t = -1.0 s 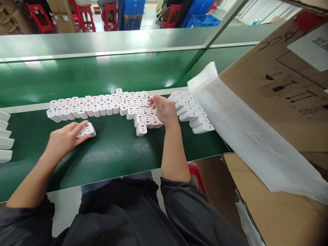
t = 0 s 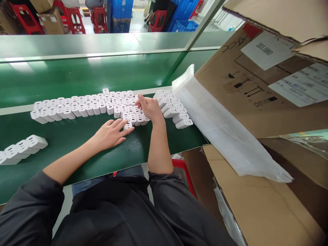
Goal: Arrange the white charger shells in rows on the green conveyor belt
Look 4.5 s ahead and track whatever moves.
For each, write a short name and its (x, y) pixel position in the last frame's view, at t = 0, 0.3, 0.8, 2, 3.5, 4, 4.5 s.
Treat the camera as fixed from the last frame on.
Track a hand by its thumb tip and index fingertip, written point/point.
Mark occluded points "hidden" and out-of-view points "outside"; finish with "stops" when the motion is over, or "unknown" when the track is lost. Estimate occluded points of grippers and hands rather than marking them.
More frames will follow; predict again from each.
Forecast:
white charger shell: (128, 126) (120, 129) (109, 124) (91, 137) (95, 139) (92, 139) (91, 141)
white charger shell: (126, 118) (126, 118) (123, 121) (101, 136) (104, 136) (101, 137) (100, 139)
white charger shell: (133, 119) (133, 119) (131, 122) (108, 133) (109, 131) (106, 132) (105, 135)
white charger shell: (140, 120) (140, 120) (140, 120) (140, 120) (135, 123) (113, 131) (112, 134)
left hand: (124, 137)/(130, 128) (120, 136)/(127, 131) (109, 130)/(110, 114) (100, 142)/(100, 129) (103, 140)/(104, 131) (99, 141)/(102, 131) (97, 143)/(101, 133)
right hand: (139, 93)/(135, 108) (136, 94)/(133, 108) (122, 114)/(125, 121) (116, 131)/(103, 131) (135, 124)/(136, 120) (111, 138)/(104, 129) (110, 143)/(104, 134)

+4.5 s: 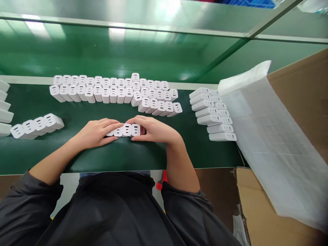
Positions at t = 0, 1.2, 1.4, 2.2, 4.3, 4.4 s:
white charger shell: (110, 133) (101, 130) (101, 130) (99, 130) hidden hidden
white charger shell: (118, 131) (109, 131) (109, 131) (109, 129) hidden hidden
white charger shell: (127, 129) (119, 131) (119, 131) (127, 122) hidden hidden
white charger shell: (136, 129) (127, 132) (127, 132) (133, 134) (138, 131) (138, 131)
left hand: (117, 137)/(122, 126) (106, 139)/(114, 116) stops
right hand: (131, 139)/(126, 127) (118, 138)/(117, 124) (117, 138)/(118, 124) (127, 130)/(130, 113) (145, 118)/(144, 111) (138, 113)/(136, 107)

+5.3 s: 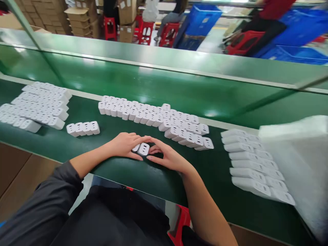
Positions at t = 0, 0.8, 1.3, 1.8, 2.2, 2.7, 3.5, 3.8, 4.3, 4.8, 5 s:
white charger shell: (135, 147) (68, 151) (42, 137) (42, 135) (40, 132) (40, 132) hidden hidden hidden hidden hidden
white charger shell: (144, 149) (76, 148) (50, 135) (49, 132) (49, 131) stops
left hand: (143, 160)/(150, 138) (80, 152)/(78, 139) (55, 138)/(52, 127) (53, 133)/(49, 125) (32, 136)/(24, 130) (34, 132)/(36, 128) (41, 131)/(40, 123) (52, 130)/(47, 124) (43, 133)/(35, 128) (40, 132)/(37, 126) (53, 130)/(46, 126)

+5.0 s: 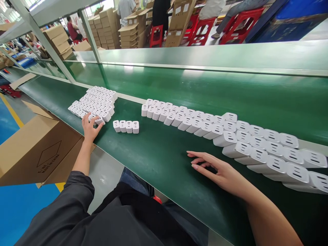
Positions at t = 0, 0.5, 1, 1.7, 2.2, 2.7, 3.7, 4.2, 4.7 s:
row of four white charger shells: (126, 126) (126, 126) (126, 126) (129, 126) (118, 129) (133, 125) (126, 105) (122, 106) (127, 105)
left hand: (102, 122)/(98, 118) (83, 118)/(76, 116) (87, 114)/(76, 108) (138, 130)/(135, 119) (125, 133)/(123, 123) (135, 127)/(134, 113) (118, 115)/(122, 107) (119, 113)/(123, 106) (120, 112)/(123, 105)
right hand: (193, 165)/(186, 153) (193, 165)/(186, 153) (192, 166)/(185, 154) (193, 165)/(185, 154) (192, 163)/(186, 153) (156, 149)/(153, 134) (117, 103)/(118, 96) (116, 106)/(115, 98) (122, 99)/(125, 95)

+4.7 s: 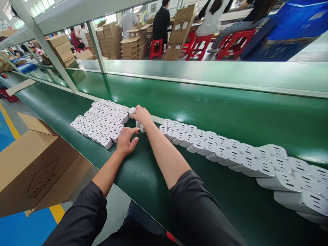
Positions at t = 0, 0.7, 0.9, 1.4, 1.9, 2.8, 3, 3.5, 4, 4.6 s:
left hand: (137, 137)/(140, 129) (145, 143)/(142, 146) (145, 143)/(142, 145) (145, 142)/(143, 145) (144, 140)/(141, 146) (145, 139)/(141, 146) (145, 138)/(140, 145) (142, 137)/(139, 144) (138, 134)/(138, 135) (139, 136)/(139, 135)
right hand: (133, 115)/(136, 110) (136, 125)/(129, 120) (136, 122)/(129, 114) (141, 132)/(136, 121) (139, 123)/(134, 115) (132, 125)/(128, 114) (132, 125)/(128, 115) (132, 125)/(129, 116) (132, 122)/(131, 117) (129, 120)/(131, 124)

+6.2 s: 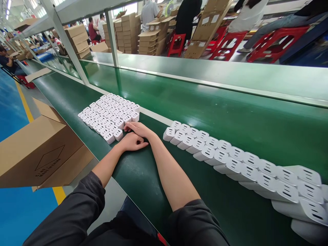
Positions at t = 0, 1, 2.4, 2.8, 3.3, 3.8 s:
left hand: (147, 144)/(136, 147) (151, 154)/(136, 154) (151, 148)/(136, 149) (149, 138)/(143, 140) (176, 126)/(166, 115) (189, 146)/(188, 127)

